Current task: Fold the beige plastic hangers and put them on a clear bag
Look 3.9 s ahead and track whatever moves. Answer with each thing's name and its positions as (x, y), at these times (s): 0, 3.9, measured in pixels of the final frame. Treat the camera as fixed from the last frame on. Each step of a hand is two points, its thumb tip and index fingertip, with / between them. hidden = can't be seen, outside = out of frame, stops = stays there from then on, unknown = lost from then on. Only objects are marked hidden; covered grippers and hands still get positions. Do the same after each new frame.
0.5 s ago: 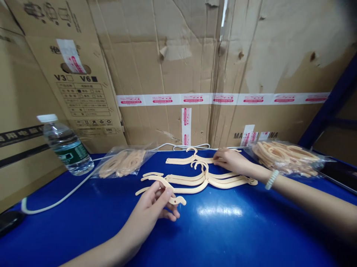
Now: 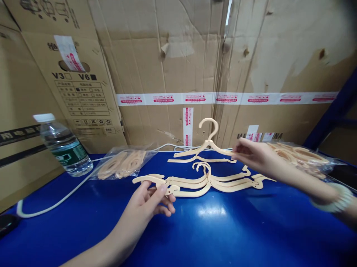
beige folding plastic hanger: (209, 144) (211, 187)
left hand: (172, 184)/(167, 188) (186, 236)/(191, 208)
right hand: (232, 157)/(235, 155) (245, 189)/(239, 195)

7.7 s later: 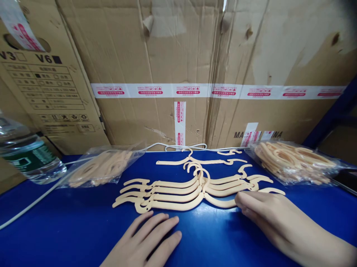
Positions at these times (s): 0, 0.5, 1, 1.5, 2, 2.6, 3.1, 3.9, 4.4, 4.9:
small beige hanger end piece: (229, 152) (229, 152) (229, 152) (229, 152) (229, 152) (227, 152) (223, 152) (203, 198) (192, 227) (183, 213)
right hand: (247, 209)/(252, 223) (247, 212)/(253, 226) (248, 212)/(243, 218) (254, 215)/(252, 222) (258, 204)/(252, 208) (232, 149)/(231, 151) (228, 152)/(229, 154) (201, 188)/(206, 188) (190, 244)/(189, 227) (203, 178)/(186, 157)

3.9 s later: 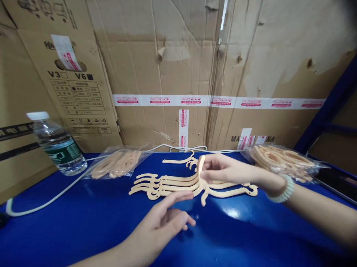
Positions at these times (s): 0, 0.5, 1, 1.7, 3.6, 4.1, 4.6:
beige folding plastic hanger: (192, 158) (192, 158) (192, 158) (203, 149) (205, 191) (207, 170) (202, 182)
small beige hanger end piece: (202, 180) (194, 198) (188, 189) (156, 172) (143, 186) (138, 184) (139, 210)
left hand: (190, 214)/(196, 201) (189, 210)/(181, 213) (181, 197)/(184, 207) (168, 185)/(164, 188) (160, 192)/(150, 197) (160, 188)/(153, 187) (178, 253)/(197, 230)
right hand: (200, 175)/(204, 176) (192, 205)/(192, 199) (202, 170)/(189, 154) (230, 151)/(230, 152) unknown

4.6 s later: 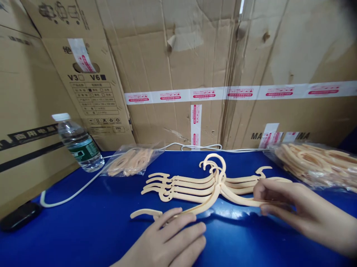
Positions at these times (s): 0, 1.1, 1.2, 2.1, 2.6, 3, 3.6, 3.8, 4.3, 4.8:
beige folding plastic hanger: (215, 177) (214, 178) (215, 177) (211, 153) stops
beige folding plastic hanger: (216, 181) (216, 182) (216, 182) (212, 157) stops
beige folding plastic hanger: (218, 185) (217, 186) (218, 185) (213, 160) stops
beige folding plastic hanger: (218, 189) (218, 191) (218, 189) (213, 163) stops
beige folding plastic hanger: (220, 185) (218, 196) (218, 195) (213, 167) stops
small beige hanger end piece: (151, 214) (151, 199) (151, 201) (164, 169) stops
left hand: outside/(216, 245) (192, 260)/(201, 209) (189, 248)/(197, 205) (194, 198)/(195, 169) (198, 237)/(207, 196) (183, 207)/(182, 219) (188, 209)/(184, 221) (187, 209)/(190, 219) (179, 208)/(186, 219) (179, 210)/(184, 222)
right hand: (258, 203)/(259, 202) (246, 206)/(231, 184) (240, 207)/(230, 180) (225, 174)/(223, 158) (252, 189)/(237, 182) (254, 190)/(247, 196) (253, 193)/(246, 200) (255, 193)/(248, 203) (255, 197)/(249, 201) (257, 201)/(253, 204)

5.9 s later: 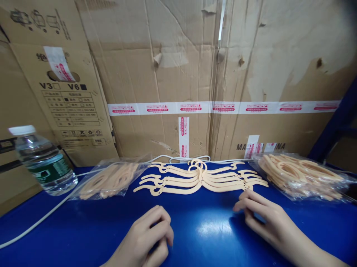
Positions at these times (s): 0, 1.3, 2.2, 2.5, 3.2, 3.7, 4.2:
beige folding plastic hanger: (201, 184) (202, 184) (202, 184) (202, 184) (202, 185) (202, 183) (214, 164)
left hand: (162, 232)/(169, 249) (165, 229)/(174, 244) (166, 232)/(175, 236) (167, 230)/(176, 237) (165, 229)/(175, 220) (166, 215)/(171, 204) (166, 208)/(168, 193)
right hand: (244, 211)/(237, 217) (245, 194)/(233, 182) (242, 193)/(234, 190) (242, 193)/(235, 191) (241, 193)/(235, 192) (242, 196)/(241, 197) (254, 191)/(251, 184)

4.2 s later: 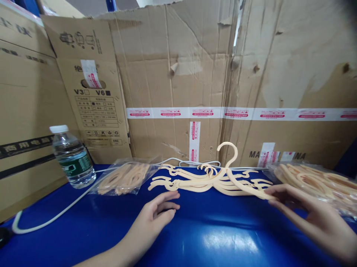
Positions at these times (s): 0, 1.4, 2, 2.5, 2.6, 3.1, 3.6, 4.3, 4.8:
beige folding plastic hanger: (226, 170) (208, 191) (209, 188) (217, 212) (221, 218) (221, 224) (222, 248) (217, 249) (222, 246)
small beige hanger end piece: (164, 184) (175, 208) (176, 208) (176, 210) (177, 212) (175, 210) (179, 208) (204, 212) (214, 211)
left hand: (177, 210)/(179, 195) (180, 205)/(183, 205) (180, 206)/(184, 203) (184, 211)/(184, 206) (186, 214)/(185, 206) (187, 210)/(180, 197) (191, 210)/(178, 195) (196, 244)/(198, 234) outside/(210, 231)
right hand: (270, 202)/(266, 194) (280, 222)/(252, 208) (261, 212)/(248, 201) (263, 202)/(251, 196) (264, 202)/(252, 197) (265, 202)/(258, 192) (258, 208)/(248, 192) outside/(227, 240) outside/(227, 234)

